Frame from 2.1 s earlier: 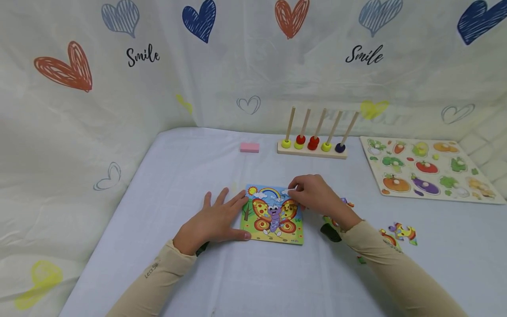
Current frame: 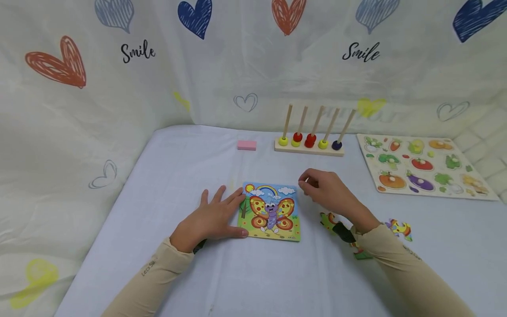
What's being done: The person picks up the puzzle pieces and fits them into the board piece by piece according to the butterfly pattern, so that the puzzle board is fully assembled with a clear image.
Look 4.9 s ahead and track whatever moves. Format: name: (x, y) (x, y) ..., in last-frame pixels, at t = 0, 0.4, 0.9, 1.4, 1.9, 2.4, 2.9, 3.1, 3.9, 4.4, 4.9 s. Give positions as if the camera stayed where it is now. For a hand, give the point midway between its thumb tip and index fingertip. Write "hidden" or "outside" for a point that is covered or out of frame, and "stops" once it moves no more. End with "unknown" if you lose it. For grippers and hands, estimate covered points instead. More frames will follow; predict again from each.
tree and wing puzzle piece: (360, 250) (360, 250) (360, 250) (360, 250) (360, 250) (360, 250) (358, 244) (358, 244) (362, 246) (352, 242) (322, 228)
right hand: (306, 186) (319, 191) (339, 193) (361, 198) (373, 216) (370, 243) (365, 260) (364, 260) (364, 251) (358, 242) (333, 227)

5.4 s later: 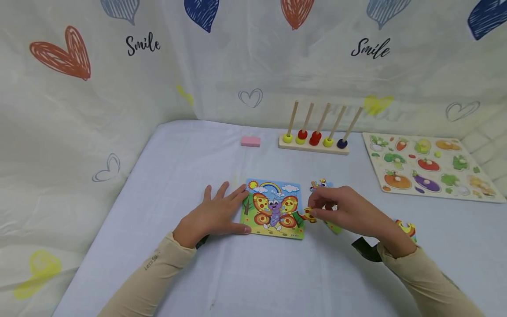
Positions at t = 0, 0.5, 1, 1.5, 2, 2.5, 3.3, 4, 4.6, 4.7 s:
tree and wing puzzle piece: (304, 217) (287, 201) (270, 194) (259, 199) (255, 202) stops
right hand: (318, 213) (301, 199) (285, 191) (274, 196) (268, 199) (267, 200) (267, 200) (281, 193) (319, 193) (325, 193)

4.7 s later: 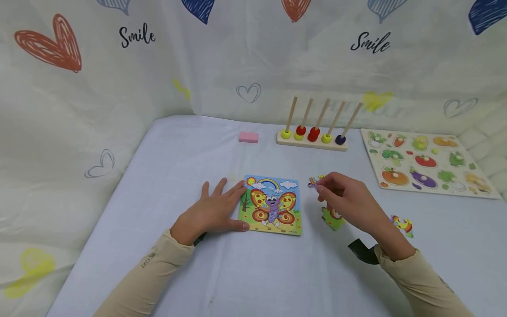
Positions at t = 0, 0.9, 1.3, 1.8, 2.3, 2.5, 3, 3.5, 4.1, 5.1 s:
butterfly face puzzle piece: (314, 183) (314, 183) (313, 182) (314, 179) (313, 180) (314, 179) (314, 179) (314, 177) (313, 174) (288, 187)
right hand: (324, 189) (336, 185) (325, 182) (320, 183) (320, 185) (320, 184) (319, 183) (316, 182) (317, 175) (295, 181)

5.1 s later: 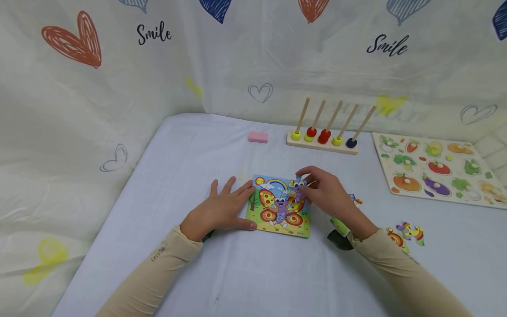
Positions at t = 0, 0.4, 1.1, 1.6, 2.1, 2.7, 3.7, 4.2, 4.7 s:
butterfly face puzzle piece: (299, 188) (284, 196) (280, 201) stops
right hand: (304, 183) (295, 190) (287, 197) (285, 199) (305, 192) (336, 187) (390, 205) (412, 221) (411, 232)

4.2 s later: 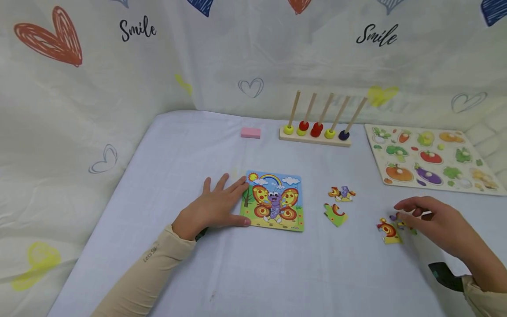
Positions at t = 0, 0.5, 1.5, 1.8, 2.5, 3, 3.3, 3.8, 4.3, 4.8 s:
yellow wing puzzle piece with purple tab: (403, 223) (405, 220) (405, 220) (402, 220) (386, 209) (349, 202) (328, 200) (309, 195) (294, 193) (290, 197)
right hand: (404, 212) (403, 223) (408, 217) (409, 220) (395, 208) (362, 198) (341, 196) (321, 194) (309, 191) (302, 193)

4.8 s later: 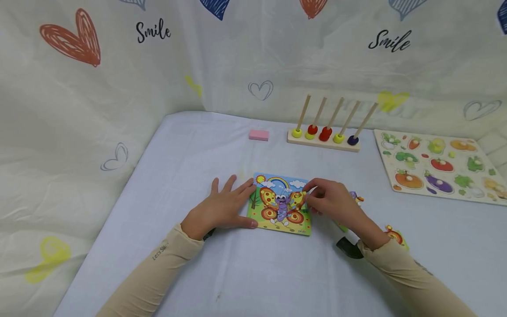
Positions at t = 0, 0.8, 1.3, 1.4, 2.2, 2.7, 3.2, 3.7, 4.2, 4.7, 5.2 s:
right hand: (310, 196) (307, 200) (306, 203) (306, 203) (336, 189) (358, 199) (360, 217) (354, 228) (355, 229) (348, 220) (351, 217)

